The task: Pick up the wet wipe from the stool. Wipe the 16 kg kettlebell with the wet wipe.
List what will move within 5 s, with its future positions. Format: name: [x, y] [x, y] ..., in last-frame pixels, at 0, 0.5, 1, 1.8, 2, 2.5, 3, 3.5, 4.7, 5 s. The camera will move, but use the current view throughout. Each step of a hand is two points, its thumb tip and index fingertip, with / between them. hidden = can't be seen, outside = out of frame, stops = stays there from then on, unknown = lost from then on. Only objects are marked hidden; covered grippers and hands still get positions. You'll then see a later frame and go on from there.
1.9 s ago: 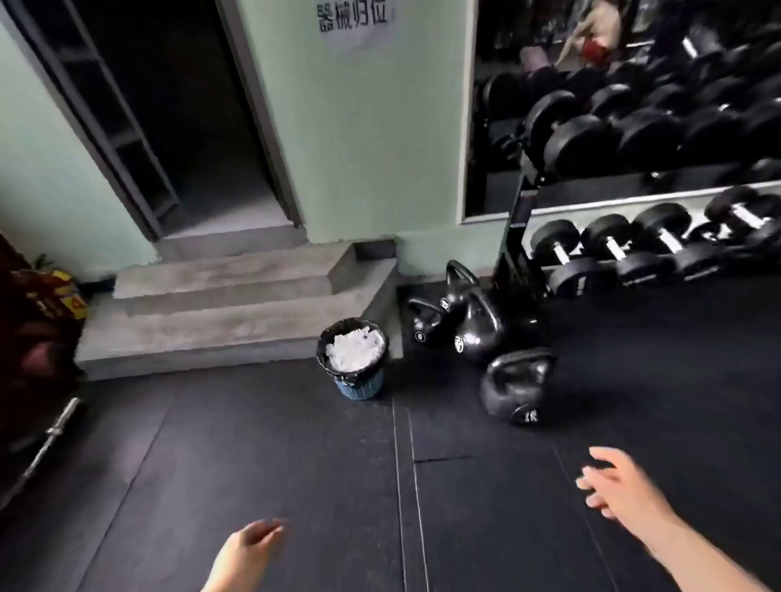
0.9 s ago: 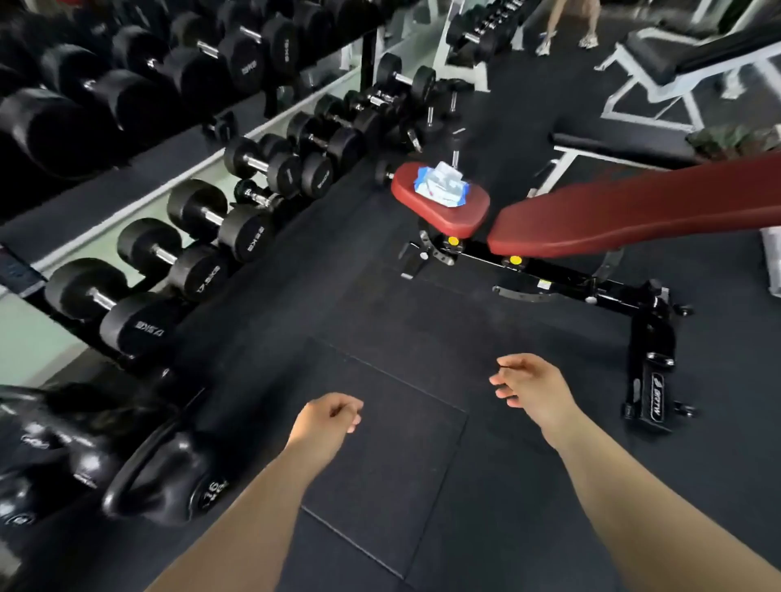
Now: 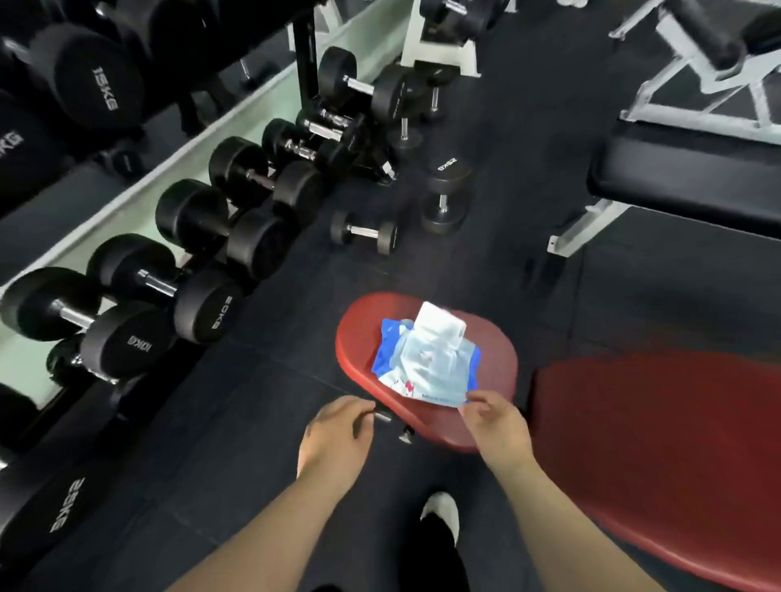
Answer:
white wet wipe: hidden hidden [451, 315] [407, 252] [269, 290] outside hidden hidden outside outside
left hand: [367, 408]/[377, 395] [418, 347]/[415, 314] [415, 350]/[415, 323] [412, 268]/[411, 262] [267, 269]/[285, 267] outside unknown
right hand: [463, 400]/[462, 390] [429, 349]/[423, 359] [469, 306]/[465, 306] [392, 180]/[375, 203] [281, 236]/[256, 261] outside unknown

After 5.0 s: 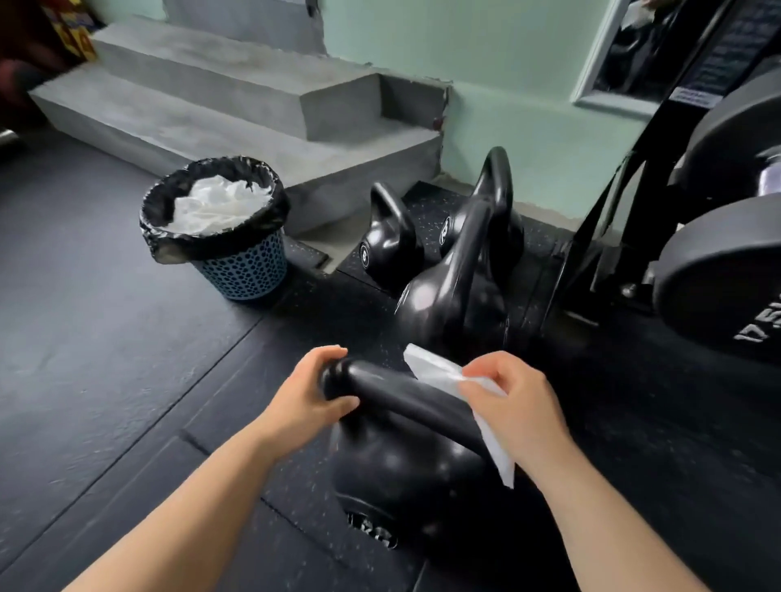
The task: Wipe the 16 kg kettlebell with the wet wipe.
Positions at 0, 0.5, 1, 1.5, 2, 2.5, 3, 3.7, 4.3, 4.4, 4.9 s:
white wet wipe: [473, 397] [435, 418] [398, 387] [433, 407] [384, 401] [433, 421] [456, 422] [492, 468] [505, 431] [495, 422] [506, 439]
left hand: [357, 397]/[354, 348] [352, 389]/[345, 358] [321, 354]/[337, 359] [336, 363]/[336, 365] [334, 362]/[337, 364] [375, 366]/[379, 375] [384, 377]/[384, 379] [394, 396]/[412, 371] [395, 394]/[414, 371] [395, 394]/[414, 370] [391, 399]/[400, 366]
right hand: [465, 378]/[458, 376] [424, 401]/[411, 368] [320, 390]/[336, 376] [425, 402]/[420, 381] [361, 362]/[347, 337] [429, 378]/[413, 359] [459, 407]/[456, 387] [465, 475]/[498, 436] [461, 448]/[488, 423] [454, 443]/[484, 418] [461, 446]/[482, 416]

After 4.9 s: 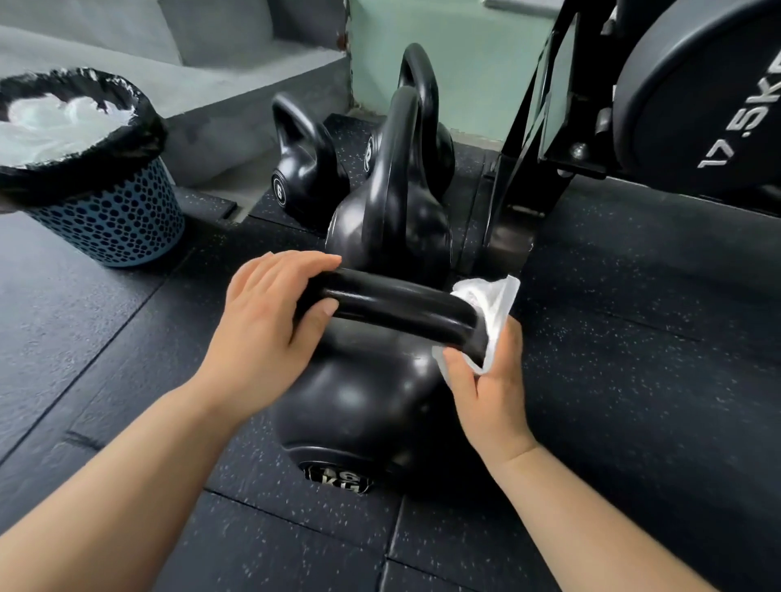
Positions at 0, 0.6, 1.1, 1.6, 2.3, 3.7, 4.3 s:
white wet wipe: [486, 320] [427, 278] [361, 265] [146, 304] [299, 309] [260, 336] [265, 324]
left hand: [330, 296]/[337, 257] [335, 304]/[333, 235] [362, 268]/[340, 276] [179, 255]/[141, 285] [292, 264]/[316, 252] [253, 282]/[269, 264] [240, 264]/[266, 248]
right hand: [432, 342]/[452, 300] [426, 302]/[415, 265] [348, 251]/[347, 240] [318, 281]/[321, 266] [310, 288]/[318, 259] [309, 289]/[318, 263] [317, 281]/[322, 251]

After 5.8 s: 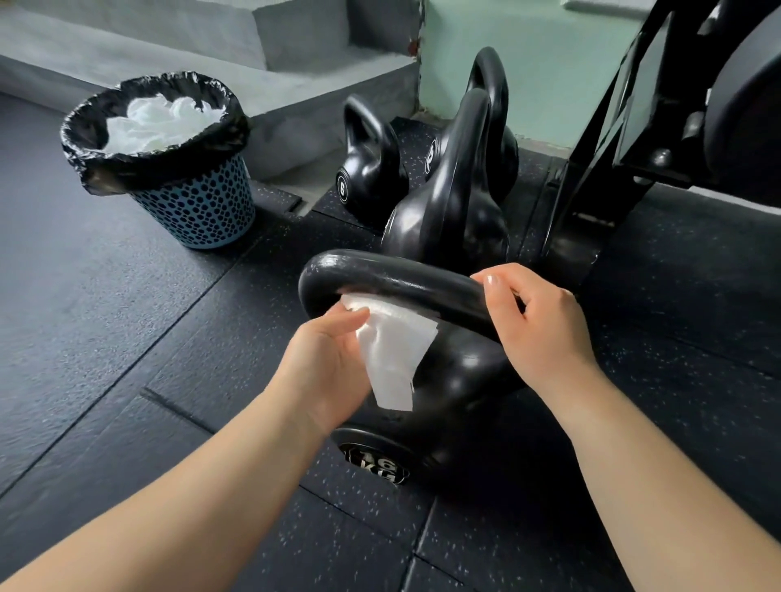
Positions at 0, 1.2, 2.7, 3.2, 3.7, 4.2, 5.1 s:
white wet wipe: [390, 345] [401, 348] [484, 374] [463, 384] [487, 398] [496, 386] [333, 390]
left hand: [377, 310]/[396, 286] [389, 312]/[407, 293] [488, 345]/[501, 340] [447, 374]/[459, 359] [471, 370]/[484, 365] [490, 355]/[498, 382] [329, 365]/[352, 343]
right hand: [488, 271]/[463, 276] [521, 275]/[484, 298] [526, 283]/[488, 278] [527, 283]/[495, 279] [527, 285]/[499, 283] [531, 283]/[502, 285] [335, 380]/[320, 360]

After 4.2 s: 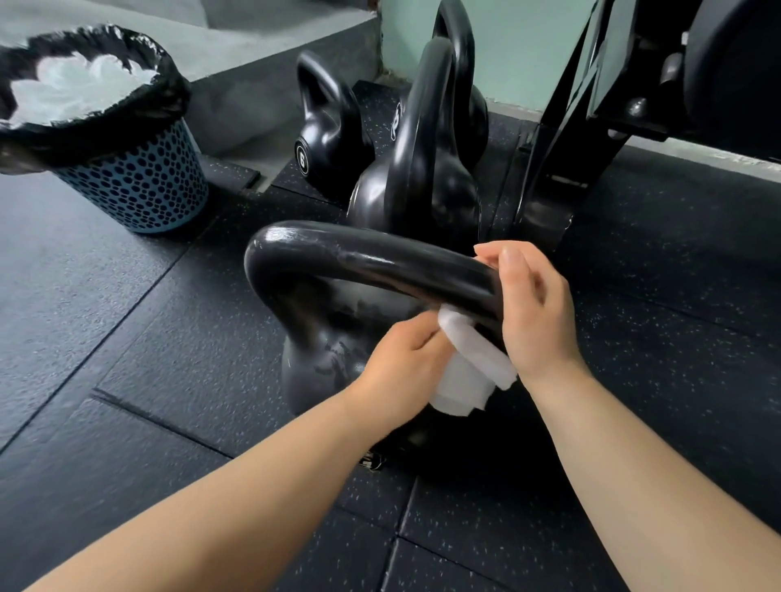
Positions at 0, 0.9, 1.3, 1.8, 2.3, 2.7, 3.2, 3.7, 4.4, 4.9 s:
white wet wipe: [469, 364] [284, 383] [313, 310] [309, 306] [273, 306] [287, 312] [292, 345] [277, 357] [238, 289] [272, 293]
left hand: [461, 332]/[471, 360] [277, 355]/[303, 329] [241, 264]/[240, 221] [248, 268]/[258, 234] [248, 267]/[258, 233] [247, 268]/[259, 234] [221, 279]/[250, 278] [269, 327]/[291, 326] [237, 311]/[255, 263] [300, 278]/[273, 236]
right hand: [502, 249]/[471, 253] [284, 372]/[268, 350] [318, 279]/[315, 291] [305, 304]/[301, 301] [286, 286]/[273, 274] [293, 307]/[295, 287] [295, 327]/[295, 312] [275, 346]/[262, 327] [358, 229]/[370, 220] [396, 236]/[397, 223]

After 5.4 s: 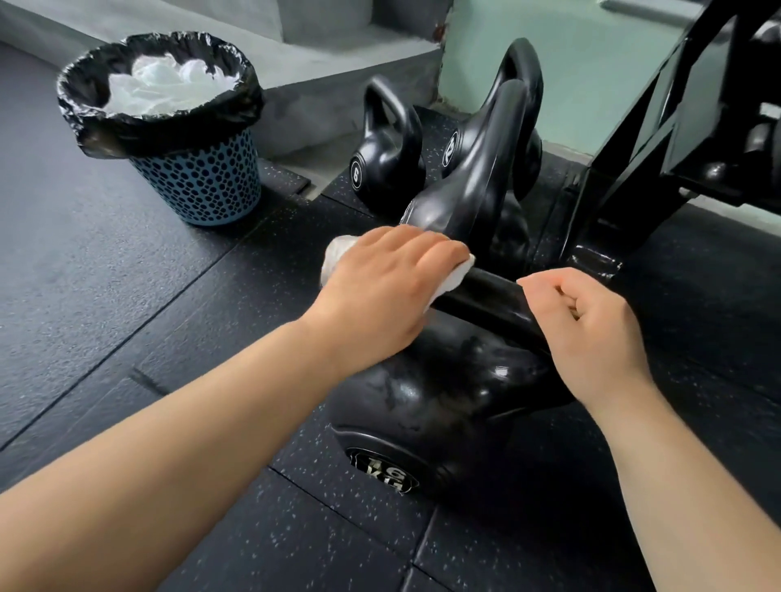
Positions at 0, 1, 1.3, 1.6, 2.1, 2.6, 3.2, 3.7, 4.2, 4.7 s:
white wet wipe: [397, 266] [486, 313] [555, 352] [518, 334] [477, 325] [497, 210] [469, 324] [422, 298] [425, 322] [506, 347]
left hand: [421, 295]/[450, 262] [377, 274]/[376, 226] [390, 278]/[384, 227] [378, 273]/[380, 228] [377, 275]/[378, 228] [381, 274]/[380, 228] [381, 280]/[380, 229] [384, 283]/[382, 232] [376, 280]/[379, 229] [380, 286]/[385, 234]
right hand: [516, 270]/[509, 286] [471, 326]/[486, 253] [520, 363]/[552, 303] [483, 335]/[508, 270] [427, 282]/[433, 207] [520, 194]/[509, 183] [454, 270]/[441, 299] [410, 243]/[386, 252] [424, 260]/[421, 280] [498, 303]/[509, 331]

